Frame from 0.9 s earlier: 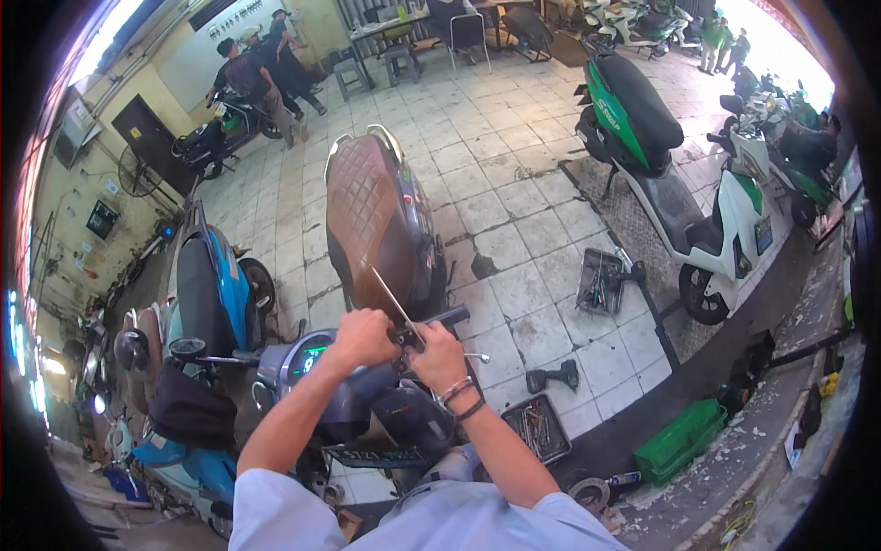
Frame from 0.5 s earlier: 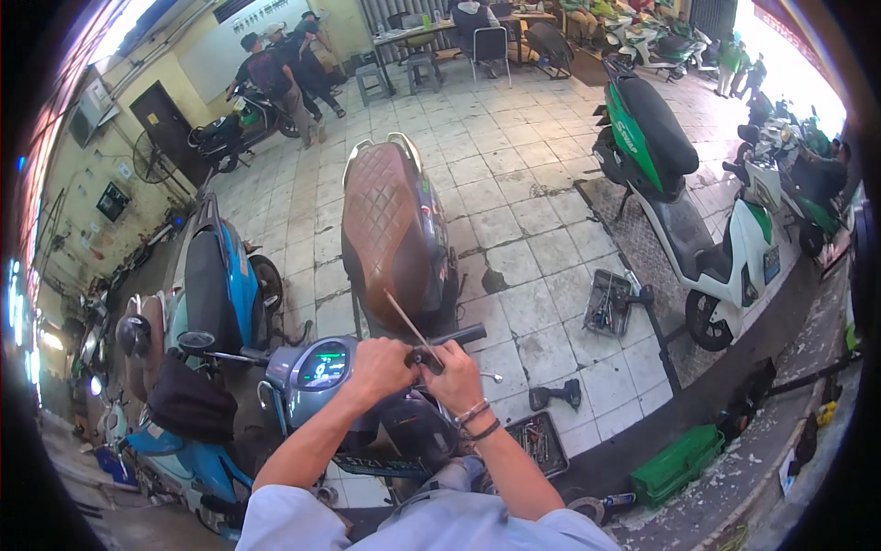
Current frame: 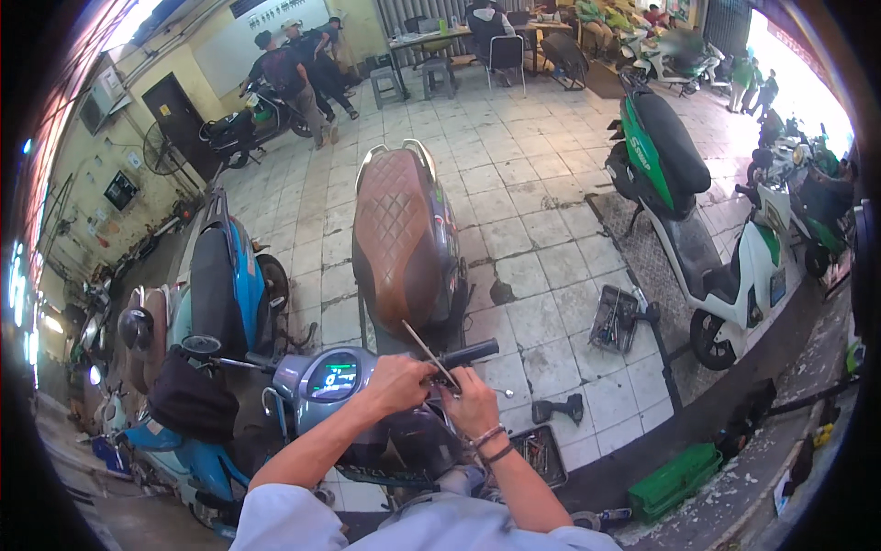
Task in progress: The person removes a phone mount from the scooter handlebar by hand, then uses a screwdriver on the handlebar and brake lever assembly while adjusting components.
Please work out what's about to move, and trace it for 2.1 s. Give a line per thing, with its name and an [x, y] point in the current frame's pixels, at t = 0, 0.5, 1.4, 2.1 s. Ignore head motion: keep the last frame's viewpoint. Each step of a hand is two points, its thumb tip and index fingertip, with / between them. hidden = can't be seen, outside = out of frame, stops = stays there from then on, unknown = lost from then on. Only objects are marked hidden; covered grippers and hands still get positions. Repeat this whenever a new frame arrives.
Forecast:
black phone mount: [443, 380] [459, 376] [494, 423] [545, 462]
long screwdriver: [436, 361] [460, 353] [529, 394] hidden
left hand: [429, 382]/[432, 369] [450, 381]/[447, 367] [486, 416]/[501, 404] [528, 451]/[539, 439]
right hand: [442, 383]/[452, 372] [461, 381]/[466, 362] [487, 423]/[494, 413] [545, 464]/[556, 444]

